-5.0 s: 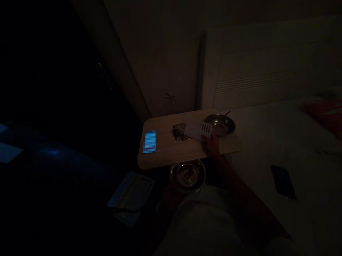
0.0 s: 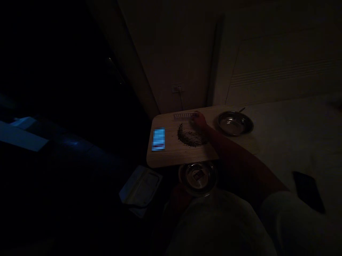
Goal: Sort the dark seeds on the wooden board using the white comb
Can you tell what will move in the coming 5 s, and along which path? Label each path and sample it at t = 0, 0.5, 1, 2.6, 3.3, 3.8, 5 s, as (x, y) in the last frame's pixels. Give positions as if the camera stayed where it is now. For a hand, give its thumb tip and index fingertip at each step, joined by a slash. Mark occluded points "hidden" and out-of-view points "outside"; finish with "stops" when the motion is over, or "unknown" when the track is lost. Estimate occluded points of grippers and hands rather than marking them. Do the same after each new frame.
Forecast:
white slotted comb: (185, 117) (181, 126) (184, 131) (196, 130) (212, 133) (213, 138) (210, 142)
pile of dark seeds: (191, 136) (191, 136) (192, 137) (194, 140) (191, 145) stops
right hand: (191, 118)/(192, 117) (186, 122)/(187, 121) (185, 125)/(189, 124) (201, 126)/(202, 127) (220, 139)/(220, 136) (221, 144)/(221, 141) (219, 147)/(218, 144)

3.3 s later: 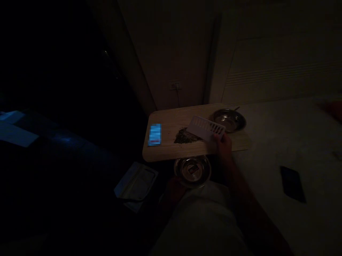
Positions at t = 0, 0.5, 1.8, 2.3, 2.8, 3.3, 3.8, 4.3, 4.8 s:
white slotted comb: (206, 129) (207, 133) (204, 137) (200, 138) (196, 142) (216, 135) (215, 141) (213, 143) (213, 143)
right hand: (213, 134)/(213, 131) (214, 139)/(215, 136) (212, 142)/(211, 139) (208, 142)/(207, 139) (206, 144)/(205, 142) (225, 141)/(225, 138) (225, 142)/(224, 143) (223, 143)/(223, 144) (222, 144)/(221, 144)

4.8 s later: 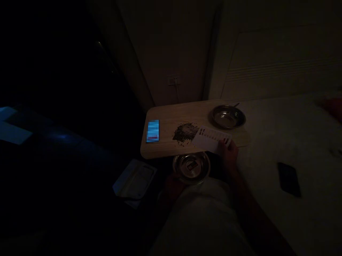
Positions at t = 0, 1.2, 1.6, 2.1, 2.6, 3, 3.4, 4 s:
white slotted comb: (212, 139) (210, 137) (205, 137) (203, 142) (202, 139) (200, 140) (196, 144) (198, 140)
right hand: (221, 140)/(220, 141) (220, 139)/(219, 139) (214, 137)/(213, 136) (212, 140)/(212, 139) (211, 138)/(210, 138) (209, 139)/(209, 139) stops

